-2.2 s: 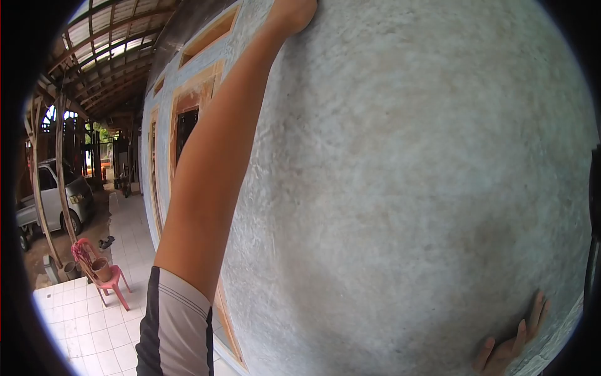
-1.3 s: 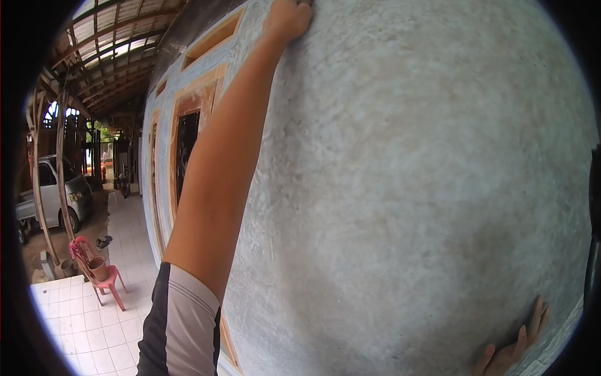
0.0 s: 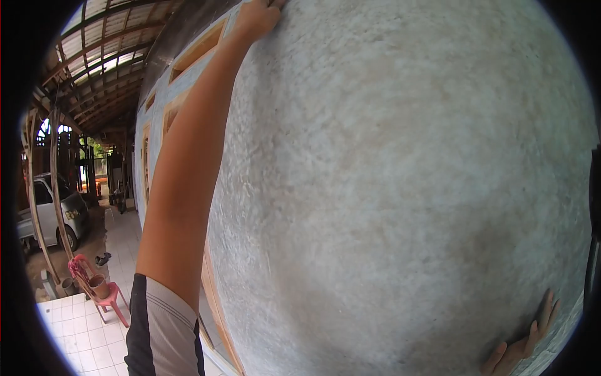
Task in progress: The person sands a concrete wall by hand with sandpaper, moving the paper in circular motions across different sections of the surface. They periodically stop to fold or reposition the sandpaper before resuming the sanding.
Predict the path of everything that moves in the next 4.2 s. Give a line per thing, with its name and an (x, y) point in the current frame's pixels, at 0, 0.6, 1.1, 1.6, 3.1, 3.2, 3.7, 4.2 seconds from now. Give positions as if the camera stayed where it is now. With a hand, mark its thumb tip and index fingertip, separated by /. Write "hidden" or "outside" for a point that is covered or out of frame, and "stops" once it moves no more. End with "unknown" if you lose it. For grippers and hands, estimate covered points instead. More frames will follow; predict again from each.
folded piece of sandpaper: (276, 3) (292, 8) (280, 19) (293, 10) outside outside stops
left hand: outside/(270, 2) (289, 16)/(295, 2) (277, 28)/(278, 10) (289, 20)/(289, 3) outside outside/(274, 3) (288, 0)/outside (277, 4)/(273, 4)
right hand: (510, 343)/(541, 316) (507, 344)/(537, 312) (494, 345)/(520, 322) (469, 351)/(502, 326) (477, 348)/(505, 327) (477, 353)/(505, 331) (477, 353)/(506, 332) (471, 356)/(502, 327)

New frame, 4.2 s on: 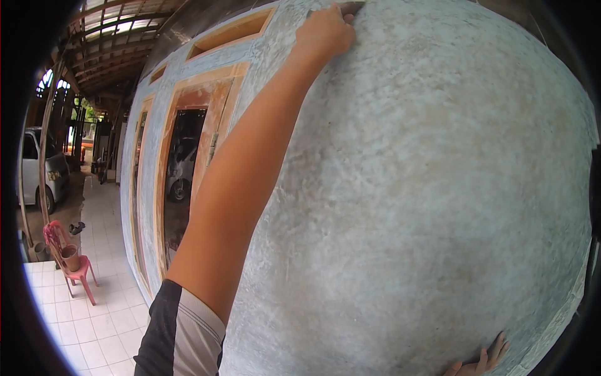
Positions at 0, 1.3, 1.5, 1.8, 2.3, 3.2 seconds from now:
folded piece of sandpaper: (346, 8) (322, 12) (311, 15) (295, 18) (283, 71) outside
left hand: (340, 14)/(331, 12) (319, 23)/(312, 11) (307, 10)/(305, 4) (295, 24)/(297, 14) (299, 91)/(303, 69) (197, 269)/(192, 233)
right hand: (462, 360)/(487, 337) (457, 357)/(484, 339) (458, 356)/(485, 337) (466, 356)/(486, 341) (318, 94)/(283, 66) (314, 7)/outside

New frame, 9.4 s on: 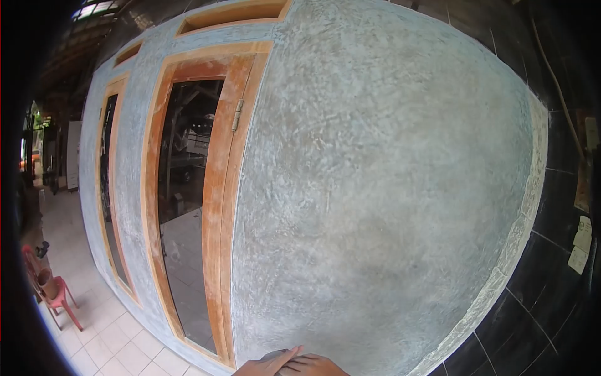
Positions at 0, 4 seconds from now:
folded piece of sandpaper: (280, 357) (343, 294)
left hand: outside/(294, 346) (362, 298)/(336, 289)
right hand: outside/(285, 371) (437, 324)/(446, 314)

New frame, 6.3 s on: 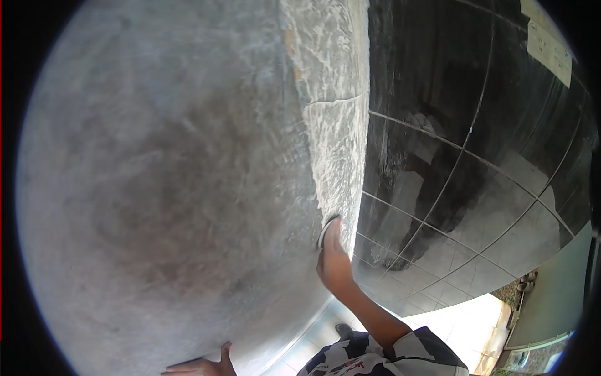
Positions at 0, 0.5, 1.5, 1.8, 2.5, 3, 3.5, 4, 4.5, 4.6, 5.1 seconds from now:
folded piece of sandpaper: (329, 228) (346, 213) (335, 248) (286, 305) (275, 306) (273, 306) (272, 304) (280, 297) (308, 283) (300, 292) (288, 294)
left hand: (227, 346)/(193, 347) (223, 343)/(200, 352) (223, 375)/outside outside outside outside outside outside outside stops
right hand: (331, 254)/(336, 221) (342, 243)/(353, 206) (330, 269)/(341, 244) (286, 327)/(295, 301) (273, 326)/(279, 303) (270, 327)/(281, 303) (269, 326)/(280, 301) (277, 315)/(291, 292) (303, 299)/(302, 286) (297, 309)/(299, 290) (278, 314)/(284, 299)

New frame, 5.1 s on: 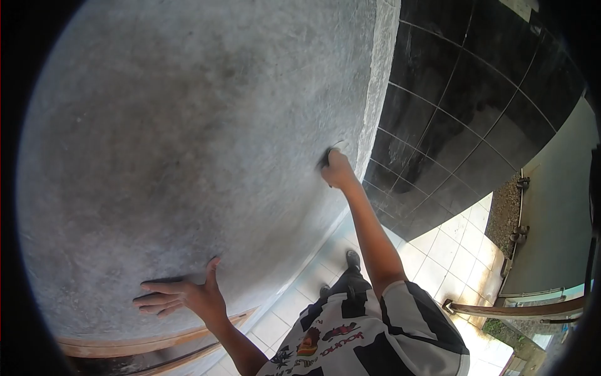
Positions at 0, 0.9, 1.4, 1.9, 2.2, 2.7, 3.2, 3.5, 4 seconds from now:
folded piece of sandpaper: (336, 150) (334, 294) (331, 274) (220, 282) (230, 260) (240, 255) (231, 265) (238, 253) (206, 292)
left hand: (217, 257)/(142, 286) (301, 292)/(312, 267) (333, 276)/(330, 269) (245, 279)/(211, 289) (246, 250)/(221, 270) (252, 237)/(235, 264) (243, 246)/(228, 273) (244, 236)/(227, 264) (218, 271)/(207, 293)
right hand: (326, 170)/(329, 159) (342, 286)/(327, 284) (336, 255)/(322, 234) (354, 103)/(354, 83) (337, 81)/(345, 58) (322, 92)/(327, 73) (309, 97)/(317, 78) (313, 96)/(326, 74) (316, 98)/(328, 72)

